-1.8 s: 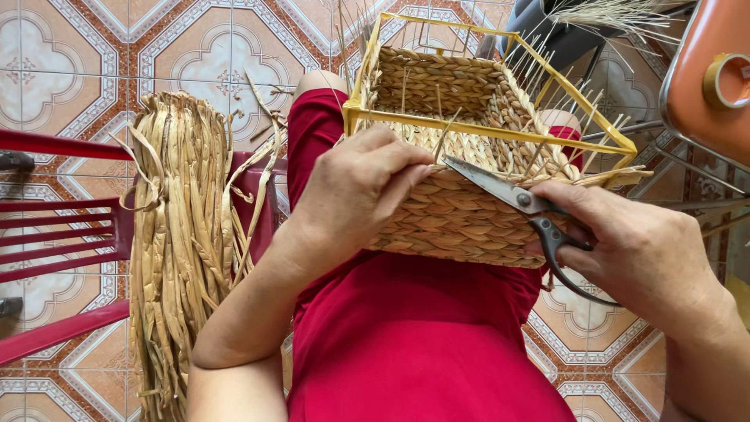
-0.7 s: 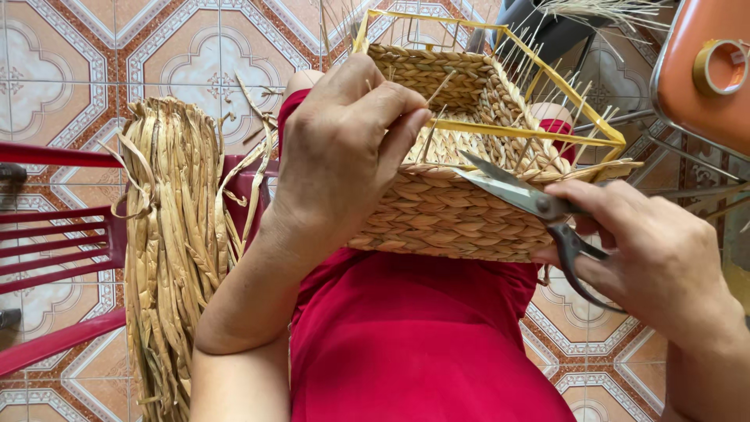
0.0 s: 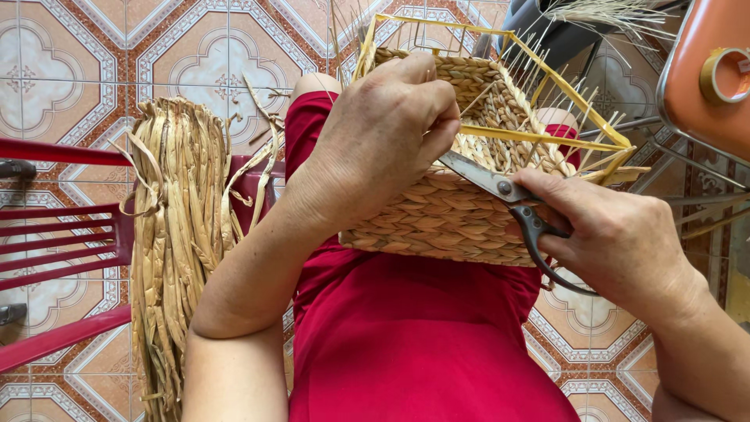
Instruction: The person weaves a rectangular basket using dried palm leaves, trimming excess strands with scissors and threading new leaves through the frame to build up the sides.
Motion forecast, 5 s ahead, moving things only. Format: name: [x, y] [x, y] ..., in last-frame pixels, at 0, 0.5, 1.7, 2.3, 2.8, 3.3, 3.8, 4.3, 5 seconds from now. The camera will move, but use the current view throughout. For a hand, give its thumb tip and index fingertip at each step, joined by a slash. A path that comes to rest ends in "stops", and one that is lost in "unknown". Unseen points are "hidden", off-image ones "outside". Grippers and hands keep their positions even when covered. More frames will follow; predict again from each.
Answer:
rectangular woven basket with yellow frame: [466, 157] [505, 145] [451, 141] [451, 145] [458, 143] [455, 146] stops
black-handled scissors: [511, 192] [674, 209] [432, 240] [419, 240] [484, 249] [480, 247] [496, 244] [668, 237] [621, 226]
left hand: [450, 121]/[432, 123] [558, 60]/[542, 68] [425, 220]/[405, 161] [383, 189]/[407, 161] [450, 175]/[471, 151] [491, 163]/[499, 154] [495, 177]/[495, 159] [517, 168]/[522, 159] [527, 198]/[558, 168]
right hand: [529, 230]/[520, 174] [629, 225]/[672, 174] [465, 242]/[435, 206] [442, 226]/[426, 202] [505, 241]/[500, 215] [510, 232]/[501, 220] [503, 234]/[501, 212] [606, 215]/[659, 210] [605, 199]/[638, 197]

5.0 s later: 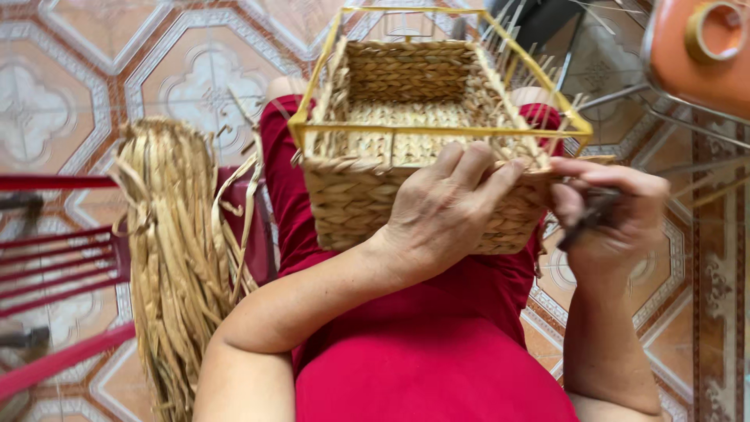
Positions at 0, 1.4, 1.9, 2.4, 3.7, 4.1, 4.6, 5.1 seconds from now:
black-handled scissors: [592, 211] [534, 271] [502, 274] [511, 264] [364, 296] [319, 288] [210, 289] [214, 279]
long dried palm leaf strip: hidden hidden [72, 213] outside [243, 245] [182, 285] [173, 308] [188, 357]
left hand: [492, 190]/[519, 157] [192, 216]/[185, 213] [91, 188]/[75, 189] outside [174, 215]/[201, 198] [105, 228]/[134, 207] [166, 278]/[197, 265] [164, 279]/[194, 277]
right hand: [575, 183]/[606, 180] [524, 242]/[513, 248] [480, 234]/[507, 211] [484, 231]/[510, 213] [349, 309]/[344, 286] [321, 317]/[306, 260] [216, 356]/[215, 264] [215, 321]/[212, 268]

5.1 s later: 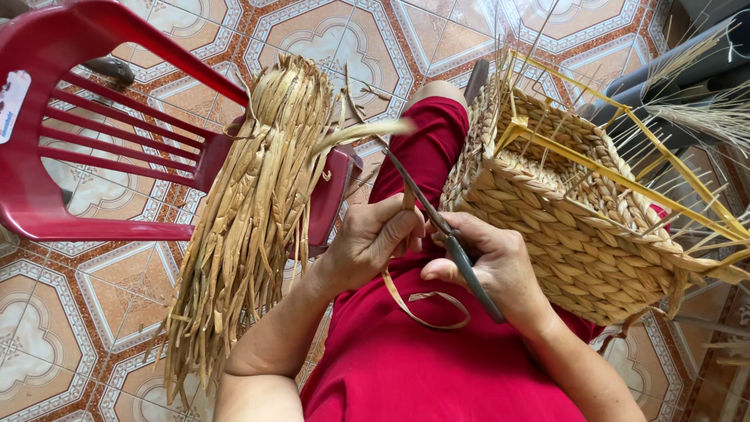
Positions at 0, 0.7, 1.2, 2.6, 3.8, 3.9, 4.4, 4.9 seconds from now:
black-handled scissors: [448, 237] [536, 237] [645, 291] [592, 332] outside stops
long dried palm leaf strip: [396, 293] [382, 170] [466, 210] [500, 323] [586, 294] [583, 307] [619, 316] [613, 320]
left hand: [413, 217]/[426, 227] [267, 79]/[290, 82] [250, 104]/[285, 97] [612, 282]/[606, 294] [670, 262]/[664, 277] [676, 277]/[667, 290] [611, 314]/[608, 324] [606, 327]/[598, 331]
right hand: [426, 273]/[430, 225] [514, 269]/[516, 234] [633, 311]/[654, 279] [618, 359]/[637, 318] outside outside [704, 322]/[692, 289] [673, 292]/[648, 293]

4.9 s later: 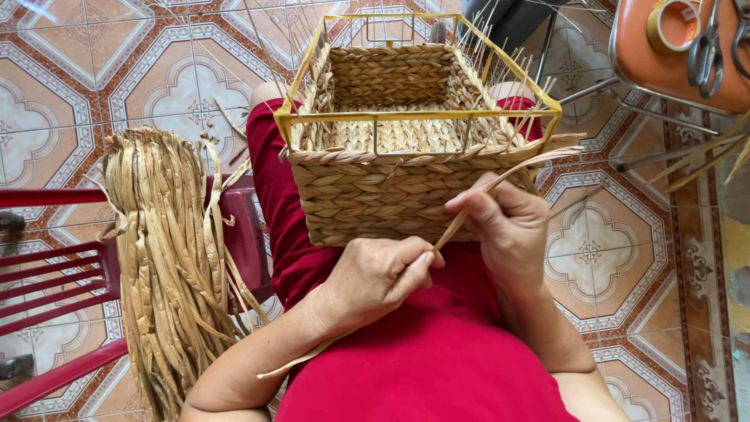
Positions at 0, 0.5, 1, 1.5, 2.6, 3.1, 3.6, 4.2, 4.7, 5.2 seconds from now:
long dried palm leaf strip: [436, 246] [481, 242] [490, 213] [512, 227] [528, 224] [558, 235] [503, 218] [424, 181] [403, 170] [375, 167]
left hand: [430, 257]/[431, 263] [413, 277]/[422, 279] [419, 296]/[415, 277] [387, 282]/[394, 284] [303, 173]/[297, 152] [387, 159]/[384, 163] [362, 159]/[358, 156] [331, 156]/[338, 142] [342, 154]/[332, 154] [324, 160]/[312, 164]
right hand: [471, 193]/[458, 204] [607, 163]/[567, 167] [546, 172]/[527, 180] [638, 172]/[609, 171] [564, 164]/[552, 173] [590, 181]/[578, 191] [524, 221]/[523, 213] [433, 180]/[441, 178] [419, 175]/[422, 166] [392, 173]/[393, 166]

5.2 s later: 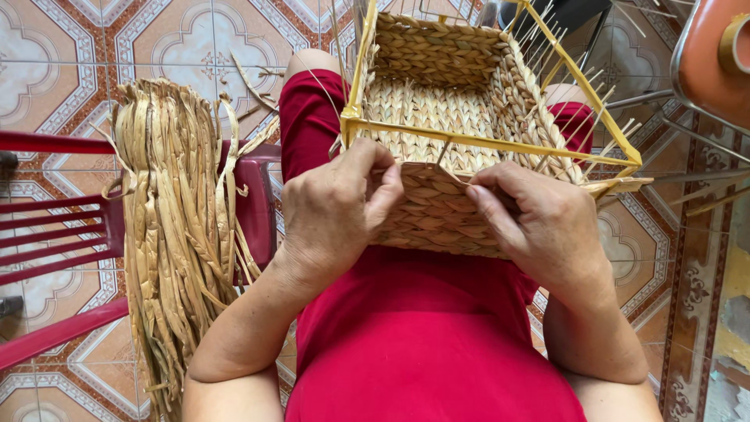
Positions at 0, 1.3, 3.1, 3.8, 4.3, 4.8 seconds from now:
rectangular woven basket with yellow frame: [466, 141] [467, 153] [456, 115] [455, 120] [456, 118] [463, 111]
long dried palm leaf strip: [459, 181] [553, 214] [494, 43] [481, 59] [459, 67] [452, 137]
left hand: [403, 165]/[389, 168] [429, 186]/[447, 170] [425, 169]/[436, 152] [424, 184]/[436, 165] [447, 189]/[425, 171] [405, 242]/[395, 238]
right hand: [474, 189]/[476, 180] [582, 254]/[584, 213] unknown

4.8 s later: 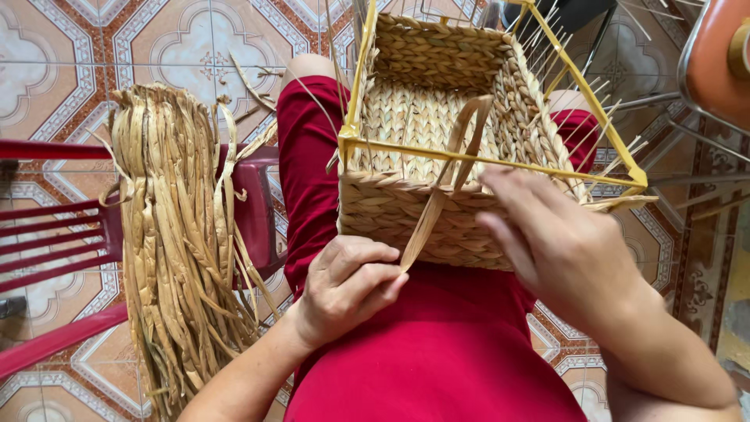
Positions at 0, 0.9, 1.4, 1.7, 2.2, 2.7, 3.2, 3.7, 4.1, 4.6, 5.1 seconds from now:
rectangular woven basket with yellow frame: [463, 143] [459, 155] [461, 160] [460, 152] [459, 172] [466, 180] [467, 178] [459, 175] [459, 170] stops
long dried palm leaf strip: [451, 164] [432, 206] [413, 236] [421, 224] [405, 302] [477, 326] [597, 114] [639, 222] [491, 252] [511, 241] [504, 105]
left hand: [402, 272]/[391, 269] [414, 258]/[428, 266] [404, 276]/[416, 258] [413, 246]/[420, 259] [393, 350]/[389, 343] [431, 223]/[426, 207] [439, 202]/[428, 196] [434, 199]/[420, 193] [438, 193]/[421, 188] [440, 190]/[420, 186] [428, 204]/[427, 197]
right hand: [482, 222]/[481, 183] [468, 197]/[471, 185] [465, 198]/[466, 189] [466, 194]/[469, 188] [436, 248]/[432, 234] [439, 286]/[440, 272] outside/[721, 67] [641, 157]/[647, 153] [489, 194]/[496, 181] [508, 174]/[489, 144] [526, 52]/[518, 43]

